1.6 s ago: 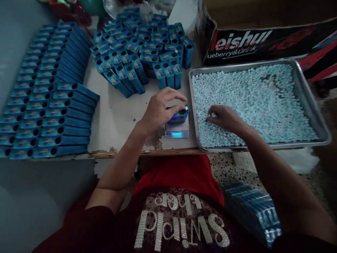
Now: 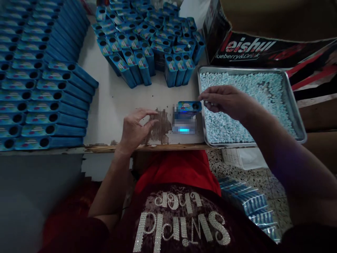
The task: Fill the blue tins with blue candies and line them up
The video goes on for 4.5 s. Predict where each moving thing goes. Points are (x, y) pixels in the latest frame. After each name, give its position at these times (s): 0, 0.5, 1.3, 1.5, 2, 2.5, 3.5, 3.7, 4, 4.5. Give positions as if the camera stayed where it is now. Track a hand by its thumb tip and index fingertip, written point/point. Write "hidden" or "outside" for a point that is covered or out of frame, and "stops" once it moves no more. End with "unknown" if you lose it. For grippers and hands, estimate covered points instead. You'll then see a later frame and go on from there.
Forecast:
left hand: (158, 119)/(159, 115) (158, 119)/(159, 113) (165, 117)/(164, 106) (161, 119)/(161, 105) (160, 120)/(159, 107) (161, 121)/(159, 109) (181, 114)/(178, 99) (177, 116)/(175, 98) (186, 117)/(183, 95) (177, 122)/(174, 98)
right hand: (194, 98)/(199, 101) (190, 102)/(192, 103) (215, 102)/(216, 98) (200, 100)/(200, 99) (192, 110)/(192, 101) (219, 109)/(220, 104) (192, 102)/(192, 99) (192, 102)/(193, 103) (200, 87)/(202, 88) (174, 61)/(172, 64)

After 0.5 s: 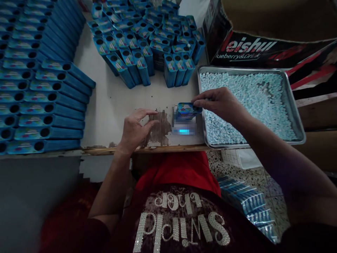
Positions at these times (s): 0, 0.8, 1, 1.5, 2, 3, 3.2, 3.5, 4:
left hand: (158, 120)/(159, 114) (165, 119)/(164, 107) (161, 121)/(160, 106) (160, 122)/(159, 108) (161, 122)/(158, 110) (182, 116)/(178, 100) (178, 117)/(176, 99) (186, 119)/(183, 96) (177, 124)/(174, 99)
right hand: (191, 104)/(193, 104) (216, 103)/(217, 99) (201, 101)/(202, 101) (193, 111)/(193, 102) (220, 110)/(221, 105) (193, 103)/(193, 100) (193, 103)/(194, 105) (201, 89)/(203, 89) (175, 61)/(172, 64)

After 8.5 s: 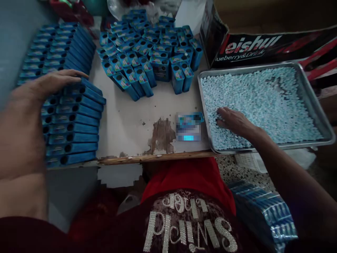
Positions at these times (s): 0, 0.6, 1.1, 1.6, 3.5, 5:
right hand: (219, 119)/(218, 116) (213, 105)/(217, 106) (214, 109)/(213, 103) (191, 111)/(197, 115) unknown

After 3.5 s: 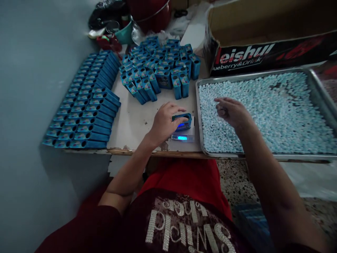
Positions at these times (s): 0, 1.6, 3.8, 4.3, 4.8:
blue candy tin: (182, 122) (190, 121) (109, 88) stops
blue candy tin: (177, 87) (180, 86) (186, 127) (186, 125) (224, 89)
left hand: (183, 117)/(185, 112) (188, 129)/(190, 113) unknown

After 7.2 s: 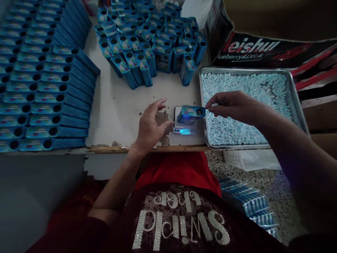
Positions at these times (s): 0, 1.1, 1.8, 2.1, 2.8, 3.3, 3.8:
left hand: (171, 122)/(166, 100) (168, 120)/(168, 104) (164, 124)/(164, 113) (164, 126)/(165, 119) (159, 123)/(159, 116) (156, 123)/(155, 117) (152, 122)/(149, 116)
right hand: (205, 112)/(206, 110) (217, 112)/(214, 111) (215, 117)/(221, 115) unknown

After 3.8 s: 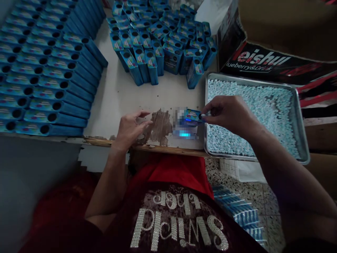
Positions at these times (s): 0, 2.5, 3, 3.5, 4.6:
blue candy tin: (193, 117) (95, 50) (86, 39) stops
blue candy tin: (133, 70) (133, 70) (133, 70) (134, 68) (191, 113)
left hand: (152, 120)/(150, 114) (97, 43)/(99, 39) (135, 78)/(125, 57) (138, 72)/(128, 62) (149, 108)/(147, 101)

